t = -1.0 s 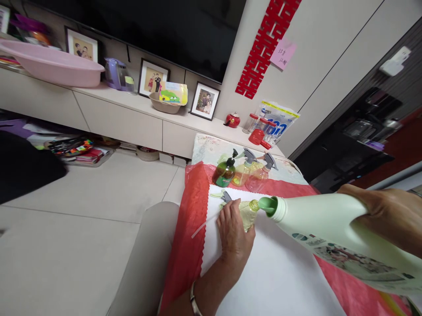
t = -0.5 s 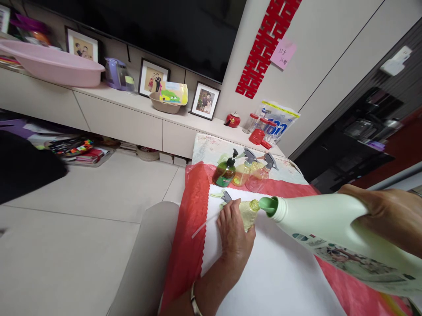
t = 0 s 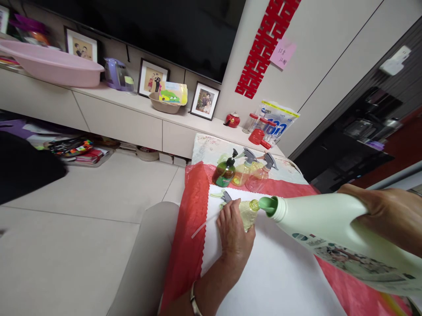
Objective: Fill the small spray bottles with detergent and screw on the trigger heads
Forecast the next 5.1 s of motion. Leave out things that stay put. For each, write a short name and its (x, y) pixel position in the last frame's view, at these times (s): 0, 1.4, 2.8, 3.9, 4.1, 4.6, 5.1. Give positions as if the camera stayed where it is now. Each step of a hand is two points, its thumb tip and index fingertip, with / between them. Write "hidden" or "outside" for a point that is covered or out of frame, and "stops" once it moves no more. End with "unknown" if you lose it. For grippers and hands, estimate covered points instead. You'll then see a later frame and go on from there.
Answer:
right hand: (354, 219)/(354, 210) (367, 220)/(351, 215) (365, 220)/(352, 216) (365, 221)/(350, 214) (365, 221)/(352, 216) (366, 220)/(353, 216) (369, 221)/(353, 216)

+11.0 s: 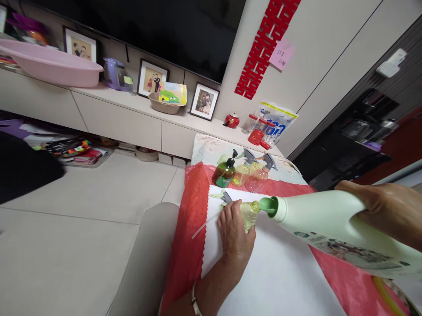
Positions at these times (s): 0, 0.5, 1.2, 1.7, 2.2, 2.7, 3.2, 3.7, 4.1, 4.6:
pale green detergent jug: (345, 231) (345, 231) (332, 235) (331, 211) (297, 200) (296, 203) (303, 205) stops
grey and green trigger head with tube: (225, 197) (225, 197) (225, 197) (225, 197) (225, 197) (225, 197) (225, 197) (221, 199) (222, 186) (303, 255)
left hand: (247, 226)/(241, 201) (247, 226)/(241, 201) (246, 224)/(239, 199) (253, 226)/(242, 199) (251, 230)/(239, 200) (257, 225)/(240, 201) (236, 211)/(237, 199) (210, 224)/(213, 224) (210, 213)/(211, 216) (271, 262)/(279, 266)
right hand: (362, 217)/(349, 211) (360, 221)/(347, 210) (351, 222)/(336, 213) (357, 215)/(349, 208) (307, 202)/(308, 209) (301, 217)/(300, 210) (341, 235)/(342, 224) (357, 244)/(357, 229) (349, 252)/(343, 235) (333, 270)/(319, 247)

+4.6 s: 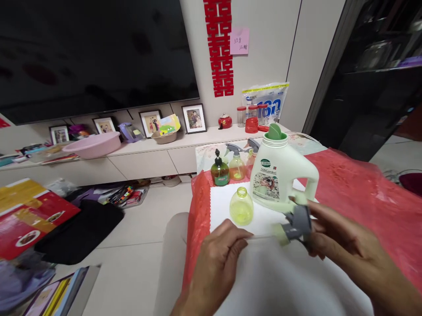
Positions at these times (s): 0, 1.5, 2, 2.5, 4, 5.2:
clear yellow spray bottle: (241, 207) (261, 228) (272, 229) (279, 235) (267, 230) (264, 234)
grey and green trigger head with tube: (296, 226) hidden hidden hidden (278, 208) (267, 211)
left hand: (242, 237)/(253, 239) (269, 216)/(267, 206) (283, 230)/(283, 214) (290, 237)/(289, 219) (273, 219)/(274, 211) (255, 217)/(264, 208)

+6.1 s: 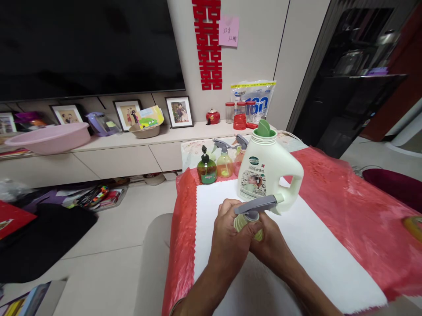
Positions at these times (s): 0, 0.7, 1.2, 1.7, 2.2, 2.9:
clear yellow spray bottle: (251, 229) (252, 230) (251, 230) (251, 231) (251, 231) (271, 219)
grey and green trigger head with tube: (255, 209) (259, 216) (252, 218) (252, 217) (250, 217) (324, 194)
left hand: (256, 222)/(257, 211) (265, 227)/(257, 212) (254, 220)/(248, 203) (267, 230)/(253, 210) (262, 226)/(257, 210) (244, 218)/(260, 209)
right hand: (243, 230)/(242, 218) (244, 230)/(240, 219) (244, 232)/(239, 212) (246, 236)/(242, 219) (243, 233)/(238, 214) (273, 228)/(272, 188)

